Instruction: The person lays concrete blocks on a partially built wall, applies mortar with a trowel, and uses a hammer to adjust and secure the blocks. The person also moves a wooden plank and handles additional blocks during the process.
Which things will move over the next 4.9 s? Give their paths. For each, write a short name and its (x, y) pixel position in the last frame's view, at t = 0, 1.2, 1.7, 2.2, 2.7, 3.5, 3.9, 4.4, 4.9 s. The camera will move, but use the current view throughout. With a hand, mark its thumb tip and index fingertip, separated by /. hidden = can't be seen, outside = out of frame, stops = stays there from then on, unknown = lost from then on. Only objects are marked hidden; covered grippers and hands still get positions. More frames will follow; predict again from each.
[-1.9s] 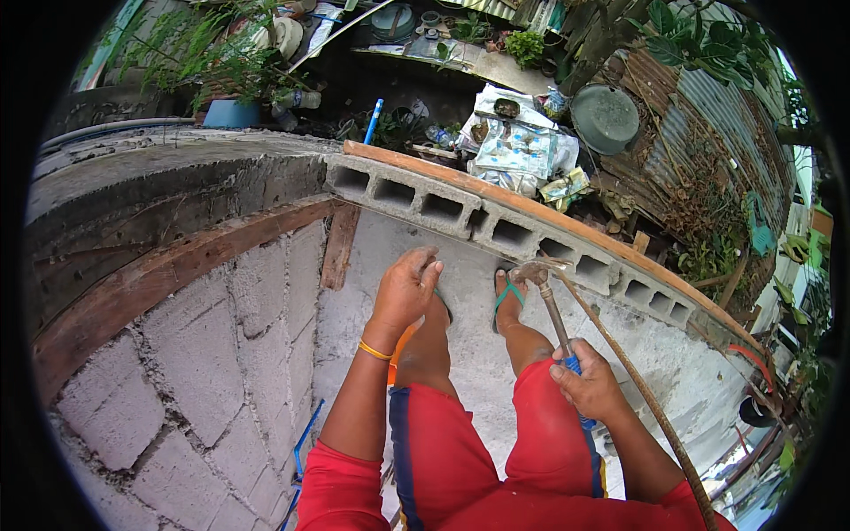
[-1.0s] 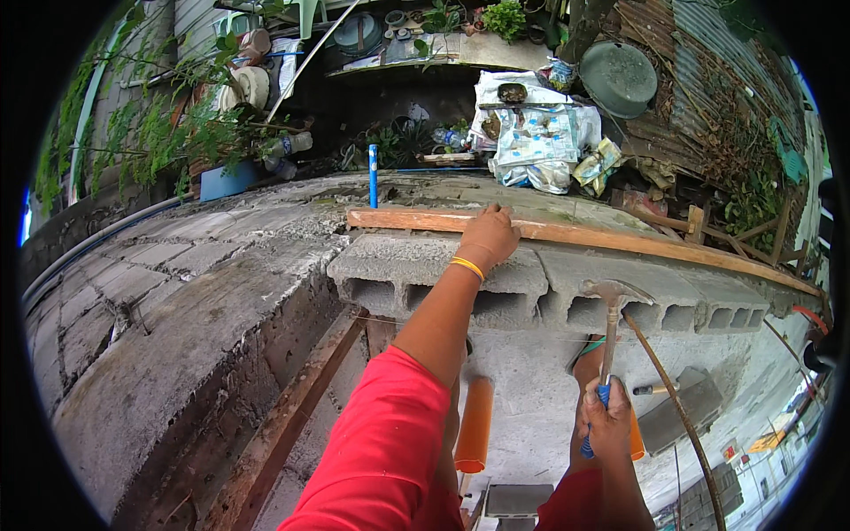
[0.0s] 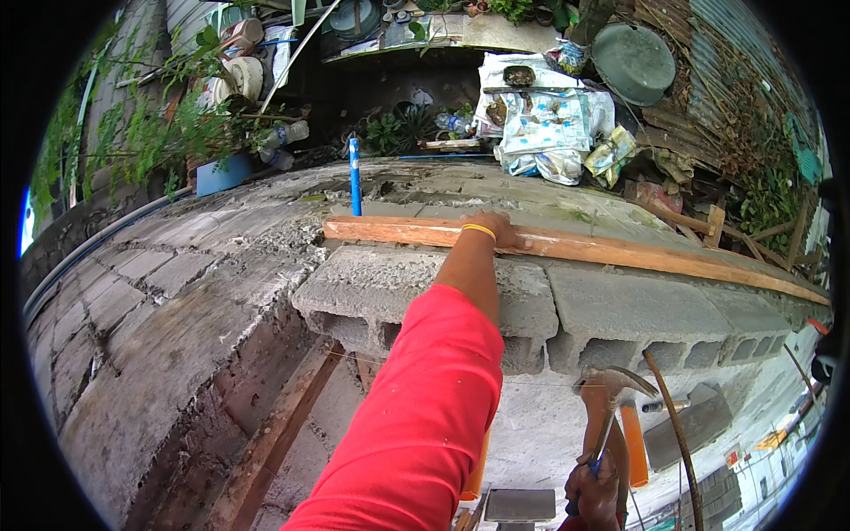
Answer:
claw hammer with blue grip: (606, 427) (646, 205) (689, 128) (690, 132) (690, 120) (657, 195) (736, 152) (740, 152) (746, 119)
left hand: (530, 246)/(502, 219) (518, 257)/(499, 225) stops
right hand: (579, 469)/(582, 458) (648, 217)/(649, 225) (692, 154)/(694, 168) (691, 159)/(700, 177) (694, 148)/(695, 158) (676, 199)/(685, 212) (728, 117)/(723, 133) (721, 123)/(719, 142) (717, 133)/(712, 151)

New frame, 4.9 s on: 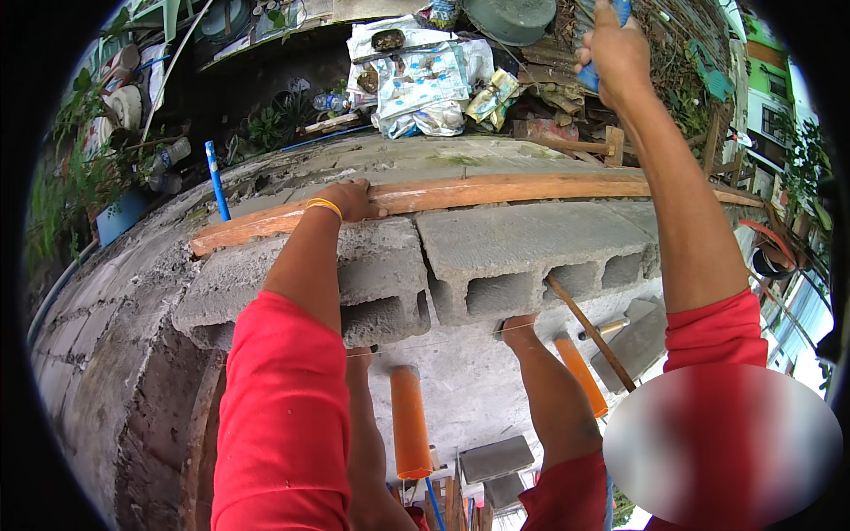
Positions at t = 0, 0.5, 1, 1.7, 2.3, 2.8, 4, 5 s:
claw hammer with blue grip: (619, 13) (627, 17) (596, 37) (541, 114) (553, 91) (510, 94) (630, 425) (626, 450)
right hand: (583, 32)/(582, 54) (576, 46)/(581, 63) (573, 38)/(579, 61) (557, 134)/(577, 150) (538, 136)/(551, 162) (500, 112)/(504, 139) (619, 459)/(620, 454) (616, 464)/(607, 471)

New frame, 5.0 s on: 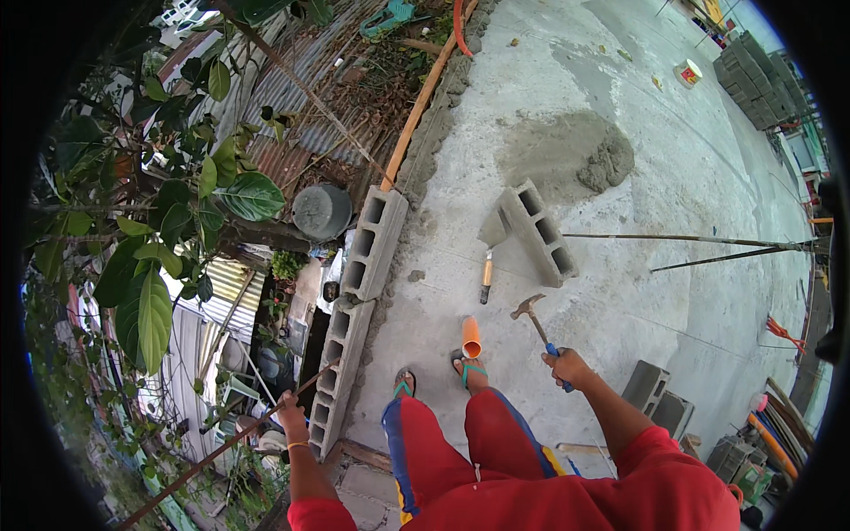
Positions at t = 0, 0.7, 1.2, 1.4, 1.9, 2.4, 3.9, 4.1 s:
claw hammer with blue grip: (542, 335) (600, 322) (604, 239) (600, 191) (535, 59) (465, 22) (401, 59) (396, 69)
left hand: (285, 394)/(289, 392) (386, 264)/(384, 265) (429, 214)/(421, 220) (433, 174)/(429, 182) (425, 132)/(425, 144) (412, 99)/(412, 107) (436, 111)/(419, 118) (435, 110)/(417, 118)
right hand: (543, 355)/(553, 365) (595, 346)/(600, 355) (605, 259)/(613, 269) (602, 207)/(612, 217) (542, 51)/(552, 61) (472, 18)/(481, 21) (413, 53)/(416, 55) (404, 63)/(406, 64)

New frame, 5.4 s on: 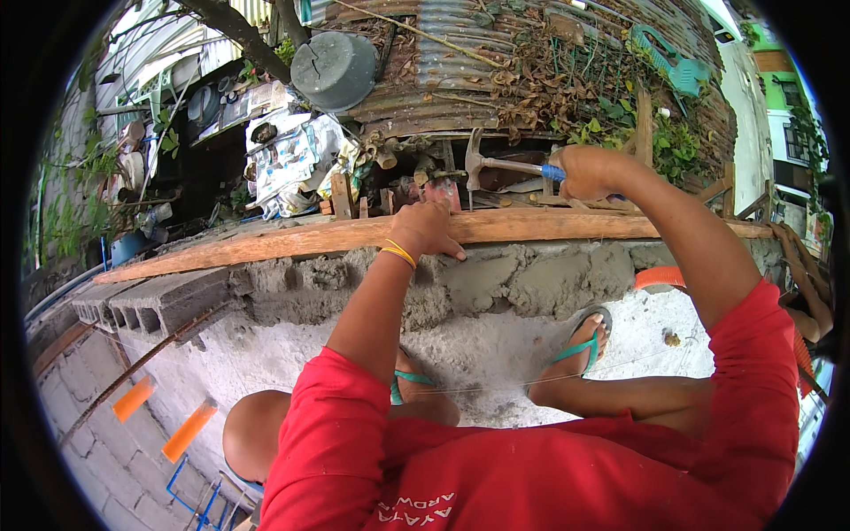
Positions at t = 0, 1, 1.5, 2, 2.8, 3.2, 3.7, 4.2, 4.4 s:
claw hammer with blue grip: (525, 167) (523, 133) (533, 87) (563, 38) (552, 51) (543, 117) (564, 29) (607, 10) (536, 172)
right hand: (557, 142)/(560, 129) (578, 142)/(567, 126) (586, 120)/(585, 109) (580, 85)/(582, 77) (593, 98)/(597, 89) (595, 129)/(593, 120) (579, 85)/(580, 80) (578, 56)/(587, 61) (588, 174)/(585, 163)

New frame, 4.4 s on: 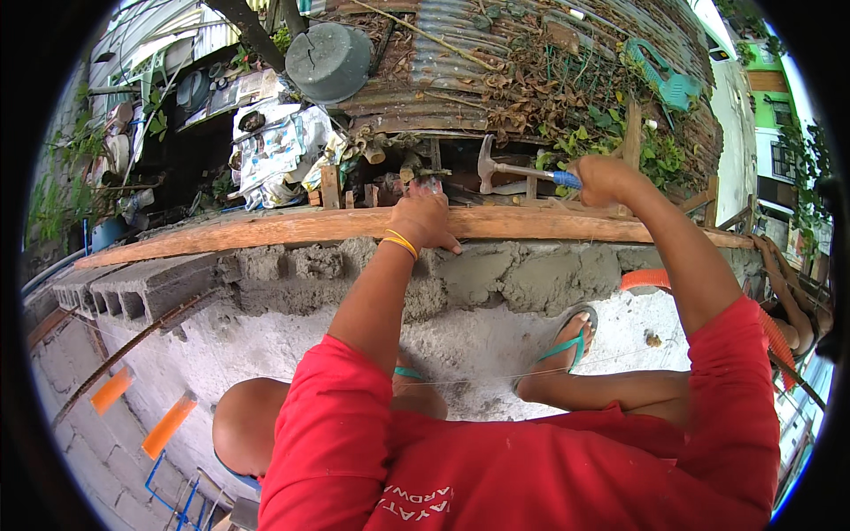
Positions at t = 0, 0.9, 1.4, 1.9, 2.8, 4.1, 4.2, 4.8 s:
claw hammer with blue grip: (534, 173) (549, 107) (551, 126) (535, 135) (564, 74) (722, 205) (723, 202) (609, 324)
left hand: (458, 253)/(433, 207) (456, 252)/(433, 205) (455, 251)/(433, 206) (454, 251)/(427, 207) (458, 251)/(430, 215) (447, 225)/(431, 200) (443, 228)/(427, 203) (455, 300)/(445, 256)
right hand: (584, 178)/(581, 167) (590, 150)/(589, 139) (594, 179)/(589, 166) (568, 197)/(566, 185) (569, 139)/(574, 129) (700, 309)/(705, 266) (705, 313)/(708, 278) (611, 408)/(619, 374)

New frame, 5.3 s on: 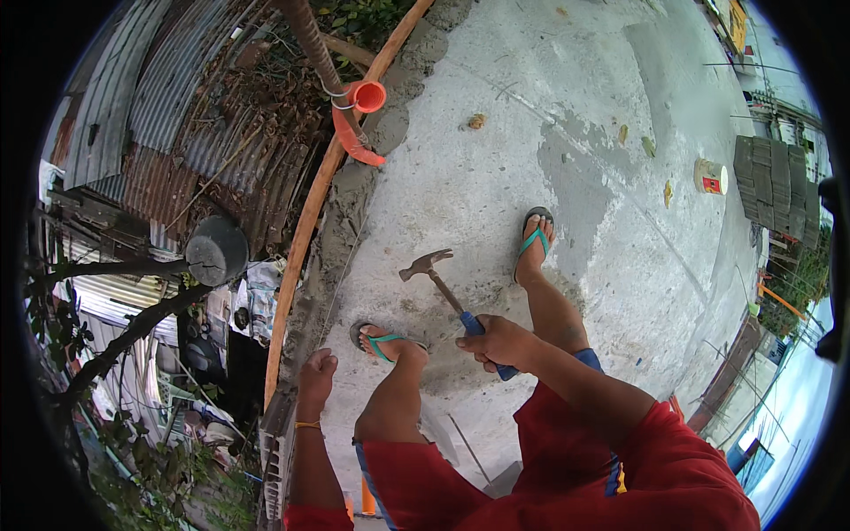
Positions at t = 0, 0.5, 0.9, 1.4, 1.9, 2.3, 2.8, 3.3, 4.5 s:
claw hammer with blue grip: (454, 303) (649, 224) (695, 130) outside outside hidden outside outside outside
left hand: (334, 359)/(330, 351) (526, 216)/(503, 207) (529, 109)/(516, 118) (498, 20)/(498, 33) outside outside outside outside outside
right hand: (458, 343)/(472, 343) (664, 264)/(664, 267) (714, 162)/(717, 169) outside outside outside outside outside outside

